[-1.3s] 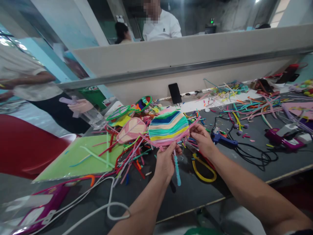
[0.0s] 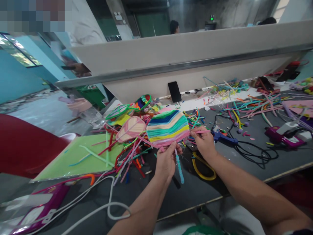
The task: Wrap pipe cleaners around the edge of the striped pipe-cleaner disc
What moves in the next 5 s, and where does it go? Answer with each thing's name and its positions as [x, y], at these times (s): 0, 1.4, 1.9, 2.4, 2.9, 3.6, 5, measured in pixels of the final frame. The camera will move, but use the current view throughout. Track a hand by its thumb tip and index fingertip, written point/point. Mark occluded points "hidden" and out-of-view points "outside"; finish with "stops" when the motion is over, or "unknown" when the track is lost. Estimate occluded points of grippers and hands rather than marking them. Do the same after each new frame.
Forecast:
striped pipe-cleaner disc with blue handle: [168, 129] [174, 133] [176, 136] [175, 139] [176, 138] [176, 138] [174, 143]
left hand: [177, 142]/[177, 145] [181, 143]/[181, 144] [175, 154]/[178, 166] [191, 137]/[194, 130] [191, 135]/[191, 131] [192, 132]/[192, 130] [188, 133]/[187, 132]
right hand: [191, 132]/[192, 133] [192, 131]/[195, 133] [191, 131]/[193, 132] [190, 132]/[193, 133] [192, 129]/[193, 131] [196, 131]/[195, 130] [190, 144]/[190, 140]

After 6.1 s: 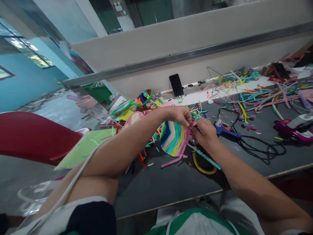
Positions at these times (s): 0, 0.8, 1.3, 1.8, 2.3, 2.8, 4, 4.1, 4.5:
striped pipe-cleaner disc with blue handle: [174, 138] [178, 141] [174, 139] [174, 140] [170, 140] [170, 138] [189, 102] [188, 102] [181, 107]
left hand: [188, 128]/[189, 127] [191, 129]/[189, 128] [188, 128]/[188, 127] [188, 129]/[188, 127] [185, 131]/[187, 129] [189, 134]/[199, 126] [176, 116]/[174, 123] unknown
right hand: [192, 127]/[190, 128] [194, 124]/[197, 127] [190, 124]/[190, 128] [189, 126]/[192, 131] [195, 127]/[189, 130] [191, 140]/[187, 137] [200, 119]/[201, 116] [200, 119]/[201, 116] [194, 125]/[194, 119]

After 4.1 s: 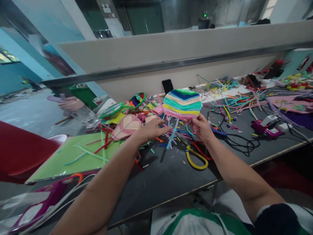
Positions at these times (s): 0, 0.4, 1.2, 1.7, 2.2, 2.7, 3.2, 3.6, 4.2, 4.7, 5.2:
striped pipe-cleaner disc with blue handle: [182, 104] [176, 109] [169, 110] [168, 114] [173, 111] [170, 112] [167, 114] [168, 114] [176, 114] [176, 112] [172, 115]
right hand: [193, 119]/[194, 117] [188, 124]/[188, 119] [186, 123]/[181, 124] [183, 126]/[182, 129] [187, 122]/[187, 127] [186, 124]/[182, 127] [183, 127]/[181, 126] [182, 128]/[179, 125] [185, 124]/[183, 122] [185, 125]/[183, 123] [183, 128]/[180, 125]

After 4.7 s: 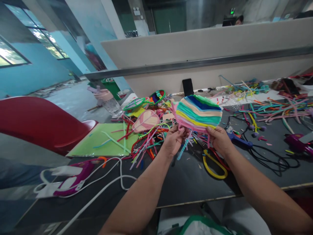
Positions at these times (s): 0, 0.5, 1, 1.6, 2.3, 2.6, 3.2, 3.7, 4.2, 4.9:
striped pipe-cleaner disc with blue handle: [199, 114] [195, 116] [202, 137] [203, 140] [202, 144] [201, 143] [200, 133] [194, 138] [194, 147] [194, 153]
left hand: [185, 130]/[183, 128] [188, 131]/[186, 126] [189, 144]/[188, 142] [176, 129]/[173, 117] [186, 137]/[188, 131] [185, 136]/[187, 135] [175, 126]/[184, 125] [180, 134]/[179, 130] [183, 137]/[181, 135] [187, 140]/[185, 137]
right hand: [207, 128]/[205, 125] [205, 131]/[202, 127] [218, 127]/[206, 121] [215, 130]/[208, 120] [213, 133]/[207, 122] [212, 134]/[206, 122] [215, 129]/[214, 116] [209, 133]/[208, 118] [205, 133]/[200, 125] [196, 132]/[196, 135]

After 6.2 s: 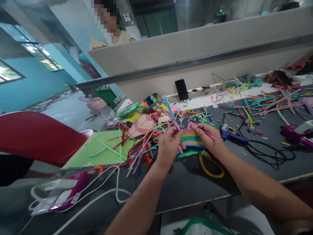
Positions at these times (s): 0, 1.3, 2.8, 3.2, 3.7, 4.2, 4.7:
left hand: [184, 131]/[182, 128] [183, 133]/[180, 134] [188, 136]/[185, 135] [186, 133]/[184, 134] [187, 133]/[185, 134] [188, 136]/[184, 124] [159, 126]/[158, 121]
right hand: [196, 130]/[194, 130] [193, 139]/[195, 138] [193, 135]/[194, 136] [193, 131]/[194, 135] [190, 135]/[188, 137] [194, 130]/[195, 133] [204, 123]/[204, 123]

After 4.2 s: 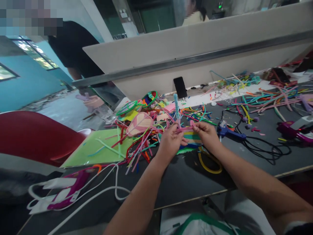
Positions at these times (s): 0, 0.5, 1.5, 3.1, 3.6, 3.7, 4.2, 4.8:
striped pipe-cleaner disc with blue handle: [190, 140] [188, 136] [183, 158] [230, 164] [219, 167] [222, 162] [203, 145] [188, 136]
left hand: [186, 133]/[183, 121] [157, 123]/[156, 118] [187, 141]/[188, 141] [192, 136]/[191, 128] [197, 139]/[195, 138] [197, 139]/[196, 137] [185, 132]/[186, 127] [179, 129]/[178, 122]
right hand: [193, 127]/[193, 129] [202, 120]/[202, 120] [195, 136]/[191, 132] [207, 128]/[200, 131] [199, 137]/[197, 137] [200, 137]/[198, 136] [202, 119]/[198, 115] [194, 133]/[191, 127]

